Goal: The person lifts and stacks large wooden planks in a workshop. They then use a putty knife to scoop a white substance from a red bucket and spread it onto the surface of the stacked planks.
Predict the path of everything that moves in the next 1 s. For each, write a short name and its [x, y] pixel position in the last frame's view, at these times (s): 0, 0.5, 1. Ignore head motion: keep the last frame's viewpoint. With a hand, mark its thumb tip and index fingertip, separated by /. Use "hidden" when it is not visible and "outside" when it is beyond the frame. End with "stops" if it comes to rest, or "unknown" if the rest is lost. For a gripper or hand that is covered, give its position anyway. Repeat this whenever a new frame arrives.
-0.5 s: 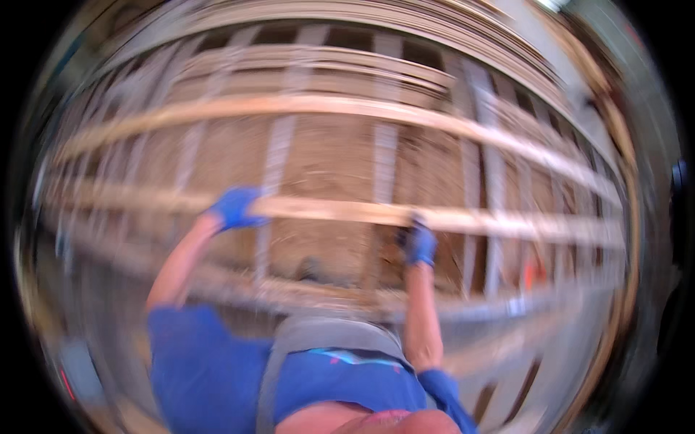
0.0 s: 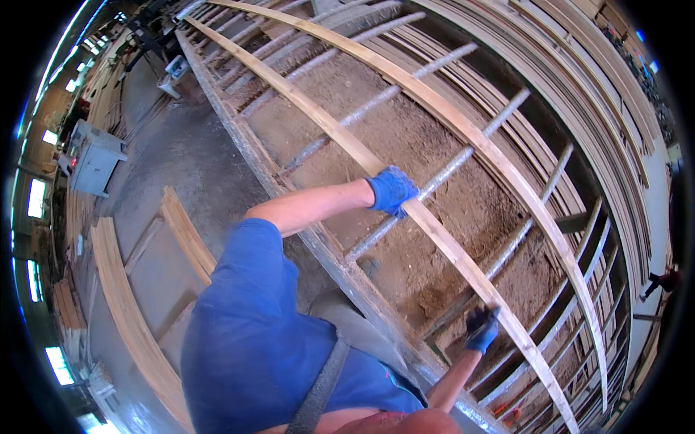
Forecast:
long wooden plank: [447, 245] [459, 257] [463, 251]
left hand: [401, 211]/[404, 195] [391, 198]/[409, 182] [395, 190]/[412, 171]
right hand: [497, 307]/[487, 306] [483, 299]/[498, 293] [487, 299]/[503, 293]

